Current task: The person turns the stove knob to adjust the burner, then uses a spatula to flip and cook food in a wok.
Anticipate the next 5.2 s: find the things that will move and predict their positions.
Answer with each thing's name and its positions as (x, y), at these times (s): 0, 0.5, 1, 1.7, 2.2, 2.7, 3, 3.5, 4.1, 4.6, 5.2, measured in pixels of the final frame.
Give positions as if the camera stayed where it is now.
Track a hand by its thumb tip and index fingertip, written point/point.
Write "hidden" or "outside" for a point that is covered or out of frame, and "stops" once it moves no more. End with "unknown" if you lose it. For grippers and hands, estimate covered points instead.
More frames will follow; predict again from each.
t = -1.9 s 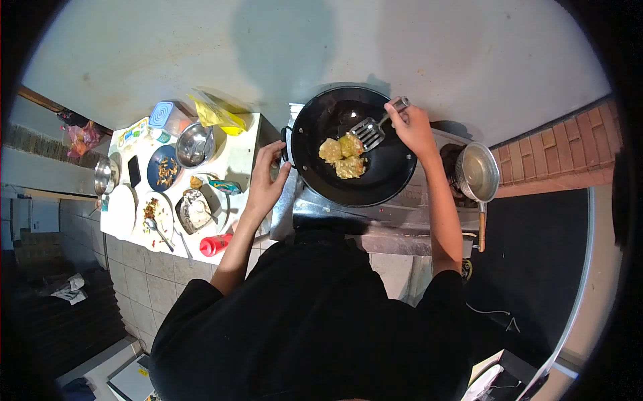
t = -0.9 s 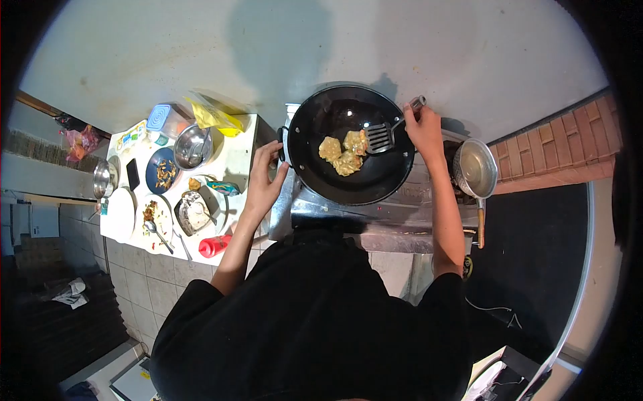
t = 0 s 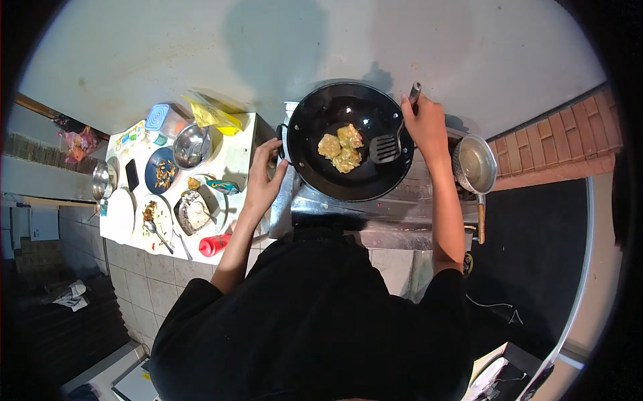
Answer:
slotted metal spatula: (400, 129) (388, 123) (387, 122) (377, 192) (394, 213) (399, 241) (406, 241) (406, 234) (414, 227) (421, 233) (416, 235)
left hand: (285, 162)/(281, 143) (284, 161)/(279, 142) (283, 160)/(278, 140) (338, 224)/(328, 227) (347, 233)/(341, 234) (339, 232)/(335, 233) (332, 227)/(330, 230) (337, 229)/(335, 233) stops
right hand: (405, 98)/(411, 104) (392, 102)/(400, 109) (396, 127)/(398, 122) (413, 220)/(407, 216) (404, 236)/(403, 233) (394, 248)/(396, 248) (402, 248)/(404, 247) (403, 243)/(405, 241) (407, 245)/(414, 238) (417, 246)/(423, 239) (412, 250)/(417, 235)

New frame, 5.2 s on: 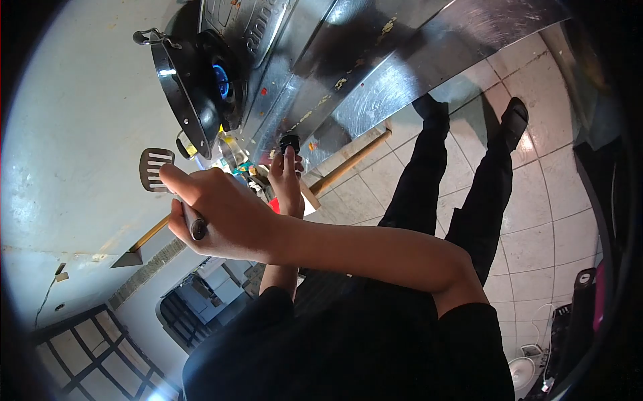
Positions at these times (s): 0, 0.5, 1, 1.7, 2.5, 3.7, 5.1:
slotted metal spatula: (173, 188) (178, 181) (147, 192) (115, 151) (111, 134) (135, 136) (119, 150)
left hand: (289, 150)/(296, 156) (289, 149)/(294, 154) (262, 174)/(281, 174) (175, 178)/(177, 173) (170, 178)/(163, 172) (175, 193)/(171, 187) (196, 198)/(218, 203)
right hand: (178, 220)/(172, 189) (181, 213)/(178, 183) (153, 213)/(151, 196) (79, 169)/(98, 159) (77, 143)/(87, 138) (98, 116)/(111, 119) (109, 147)/(112, 148)

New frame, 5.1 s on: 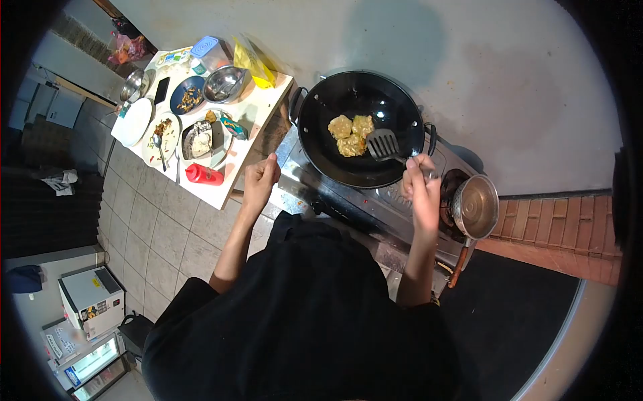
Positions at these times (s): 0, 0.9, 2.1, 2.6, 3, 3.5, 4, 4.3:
slotted metal spatula: (400, 158) (396, 136) (394, 139) (394, 139) (390, 134) (390, 134) (390, 130) (395, 133)
right hand: (411, 160)/(411, 171) (392, 123)/(404, 137) (396, 145)/(398, 146) (399, 147)/(400, 147) (398, 143)/(398, 144) (402, 138)/(402, 140) (406, 128)/(402, 131) (415, 120)/(409, 127)

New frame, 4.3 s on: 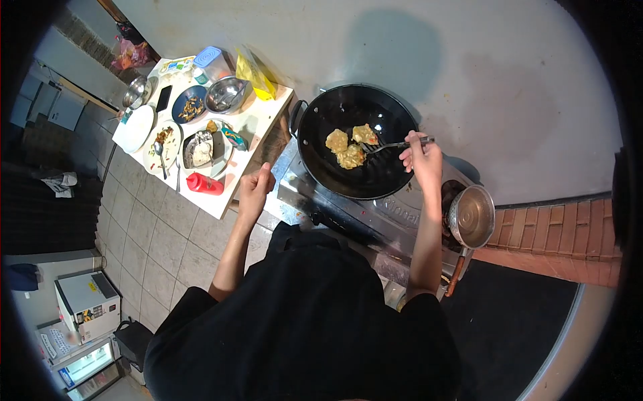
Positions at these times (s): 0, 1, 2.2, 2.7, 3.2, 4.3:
slotted metal spatula: (392, 145) (387, 106) (404, 150) (405, 162) (407, 168) (380, 148)
left hand: (267, 162)/(268, 190) (266, 160)/(267, 188) (254, 169)/(257, 195) (251, 164)/(255, 190) (275, 132)/(277, 147) (281, 117)/(290, 102)
right hand: (411, 133)/(406, 139) (384, 72)/(389, 85) (422, 157)/(414, 162) (428, 169)/(419, 173) (429, 177)/(418, 188) (398, 163)/(391, 171)

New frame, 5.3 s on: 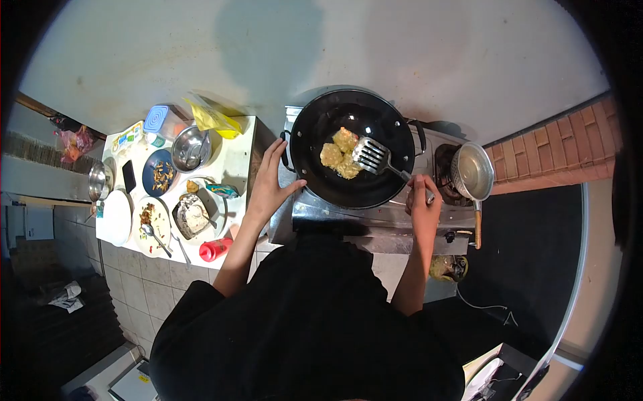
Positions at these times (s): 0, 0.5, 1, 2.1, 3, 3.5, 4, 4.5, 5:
left hand: (304, 180)/(287, 141) (290, 169)/(283, 141) (287, 159)/(280, 145) (282, 156)/(278, 140) (281, 159)/(280, 144) (269, 171)/(282, 152) stops
right hand: (419, 177)/(410, 186) (419, 171)/(410, 179) (420, 176)/(412, 185) (424, 181)/(415, 190) stops

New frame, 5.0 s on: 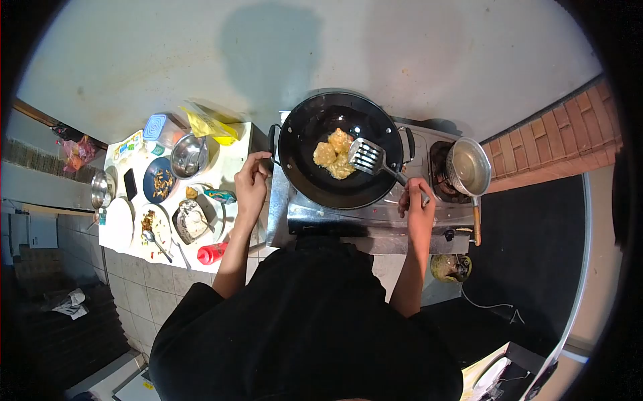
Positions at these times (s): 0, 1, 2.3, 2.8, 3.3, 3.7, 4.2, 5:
slotted metal spatula: (388, 170) (370, 163) (365, 167) (363, 172) (364, 172) (363, 171) (353, 174) (356, 173)
right hand: (415, 180)/(407, 190) (422, 174)/(410, 190) (417, 188)/(400, 190) (413, 188)/(398, 193) (416, 184)/(400, 191) (417, 180)/(400, 188) (405, 177)/(389, 185) (398, 178)/(388, 186)

